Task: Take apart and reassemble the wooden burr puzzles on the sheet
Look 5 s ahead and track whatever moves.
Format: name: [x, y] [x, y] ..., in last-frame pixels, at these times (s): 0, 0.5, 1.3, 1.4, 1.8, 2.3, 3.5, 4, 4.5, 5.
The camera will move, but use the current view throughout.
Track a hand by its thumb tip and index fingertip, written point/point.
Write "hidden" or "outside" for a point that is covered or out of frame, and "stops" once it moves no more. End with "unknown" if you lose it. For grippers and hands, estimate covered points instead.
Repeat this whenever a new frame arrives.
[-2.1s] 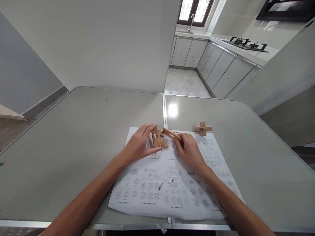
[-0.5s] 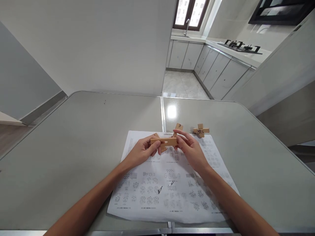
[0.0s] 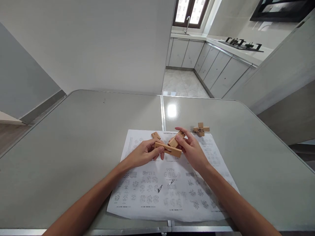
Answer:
flat-plank wooden cross puzzle: [168, 149] [168, 151] [164, 146] [164, 146] [165, 149] [166, 150] [165, 153] [160, 143] [154, 133] [157, 134]
notched wooden plank: [176, 140] [175, 145] [172, 145] [172, 145] [172, 147] [161, 150] [160, 155] [160, 142] [153, 132] [156, 134]
notched wooden plank: [157, 138] [157, 138] [157, 138] [157, 138] [157, 138] [157, 138] [157, 138] [157, 138] [157, 138] [164, 149]
left hand: [164, 148]/[166, 152] [164, 146]/[163, 149] [159, 139]/[161, 144] [160, 138]/[162, 144] [161, 141]/[162, 146] [161, 142]/[163, 146] [161, 145]/[163, 148] [156, 134]/[158, 139] [149, 127]/[151, 132] [149, 127]/[154, 133]
right hand: [177, 135]/[174, 129] [171, 139]/[173, 139] [172, 138]/[168, 143] [173, 138]/[168, 142] [172, 141]/[167, 144] [170, 143]/[166, 145] [169, 147]/[164, 148] [177, 137]/[169, 136] [163, 153]/[158, 144] [162, 154]/[164, 149]

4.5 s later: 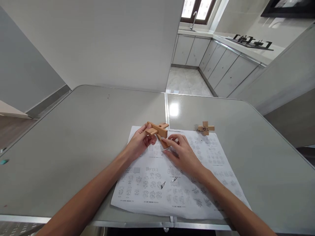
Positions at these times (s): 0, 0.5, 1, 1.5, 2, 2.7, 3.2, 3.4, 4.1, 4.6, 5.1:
flat-plank wooden cross puzzle: [157, 130] [161, 131] [161, 130] [162, 132] [168, 136] [170, 138] [171, 140] [172, 139] [170, 142] [171, 141] [192, 128]
notched wooden plank: [157, 129] [160, 130] [160, 128] [162, 130] [169, 133] [170, 134] [172, 136] [172, 136] [170, 138] [171, 142] hidden
notched wooden plank: [164, 142] [168, 146] [172, 139] [178, 136] [175, 141] [174, 142] [171, 145] [171, 144] [171, 146] [173, 143] hidden
left hand: [153, 123]/[155, 128] [153, 124]/[157, 129] [157, 128]/[156, 127] [161, 132]/[161, 122] [167, 140]/[168, 128] [166, 141]/[172, 129] [168, 144]/[174, 126] [167, 144]/[171, 125] [167, 149]/[172, 128] [166, 146]/[171, 128] [167, 146]/[170, 129]
right hand: [166, 150]/[161, 141] [165, 151]/[167, 146] [169, 143]/[174, 133] [182, 136]/[171, 128] [171, 146]/[170, 128] [170, 149]/[171, 128] [166, 153]/[168, 130] [167, 152]/[169, 129] [168, 151]/[168, 133] [172, 145]/[169, 133] [207, 125]/[188, 126]

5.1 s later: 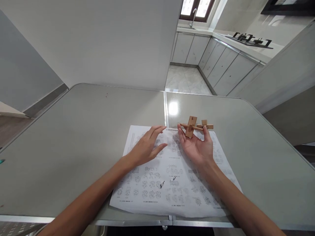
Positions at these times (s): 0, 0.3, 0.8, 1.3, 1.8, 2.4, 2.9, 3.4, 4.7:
left hand: [166, 145]/[169, 128] [167, 146]/[169, 130] [166, 147]/[171, 136] [164, 147]/[171, 139] [164, 146]/[172, 139] [163, 142]/[172, 137] [151, 140]/[146, 148] [150, 142]/[142, 149] [148, 146]/[143, 151]
right hand: [206, 124]/[187, 125] [200, 126]/[189, 123] [190, 131]/[187, 124] [186, 133]/[182, 129] [184, 132]/[181, 129] [185, 131]/[190, 142] [177, 140]/[191, 145] [181, 152]/[198, 160] [205, 130]/[206, 124]

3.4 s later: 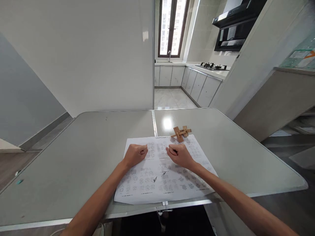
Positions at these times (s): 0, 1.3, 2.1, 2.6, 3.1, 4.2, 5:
small wooden block burr puzzle: [186, 131] [186, 131] hidden hidden [152, 123] [153, 129] [142, 131]
left hand: [145, 149]/[138, 154] [143, 152]/[139, 156] [143, 152]/[140, 157] [142, 146]/[136, 152] [152, 132]/[137, 116] [158, 131]/[157, 128] [133, 124]/[145, 128]
right hand: [167, 151]/[179, 155] [189, 135]/[189, 131] unknown

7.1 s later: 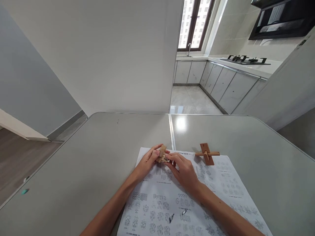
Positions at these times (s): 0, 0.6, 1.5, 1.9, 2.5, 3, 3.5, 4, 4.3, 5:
small wooden block burr puzzle: [163, 155] [162, 157] [153, 151] [158, 155] [163, 156] [167, 152] [162, 160] [160, 166] stops
left hand: [160, 151]/[165, 144] [165, 155]/[169, 153] [154, 145]/[162, 150] [161, 150]/[167, 151] [166, 156]/[167, 157] [166, 156]/[164, 159] [158, 161]/[154, 162] [152, 169]/[148, 169] [157, 179]/[152, 173] [169, 171]/[162, 157]
right hand: [167, 161]/[165, 159] [165, 164]/[164, 157] [161, 170]/[155, 164] [163, 165]/[162, 160] [166, 161]/[166, 160] [169, 157]/[170, 156] [168, 160]/[172, 160] [167, 166]/[166, 159] [166, 169]/[163, 160] [219, 148]/[217, 146]

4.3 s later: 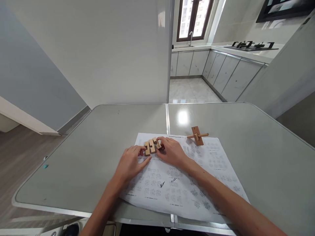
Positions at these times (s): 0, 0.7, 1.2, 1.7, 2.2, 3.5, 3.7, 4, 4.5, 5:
flat-plank wooden cross puzzle: [197, 136] [197, 136] [197, 134] [196, 137] [177, 143] [176, 146] [176, 145] [173, 142] [174, 144] [174, 145]
small wooden block burr puzzle: [152, 146] [153, 145] [144, 138] stops
left hand: [149, 157]/[146, 152] [160, 150]/[155, 140] [151, 141]/[143, 135] [157, 139]/[155, 136] [171, 148]/[169, 142] [173, 150]/[171, 144] [173, 148]/[171, 144] [171, 146]/[167, 143] [174, 151]/[168, 148] [173, 150]/[169, 148]
right hand: [158, 149]/[156, 142] [203, 128]/[202, 127] [200, 130]/[199, 128] [200, 128]/[199, 134] [182, 141]/[180, 142] [180, 142]/[178, 144] [180, 141]/[179, 142] [180, 145]/[183, 145] [178, 151]/[185, 158] [179, 150]/[185, 159]

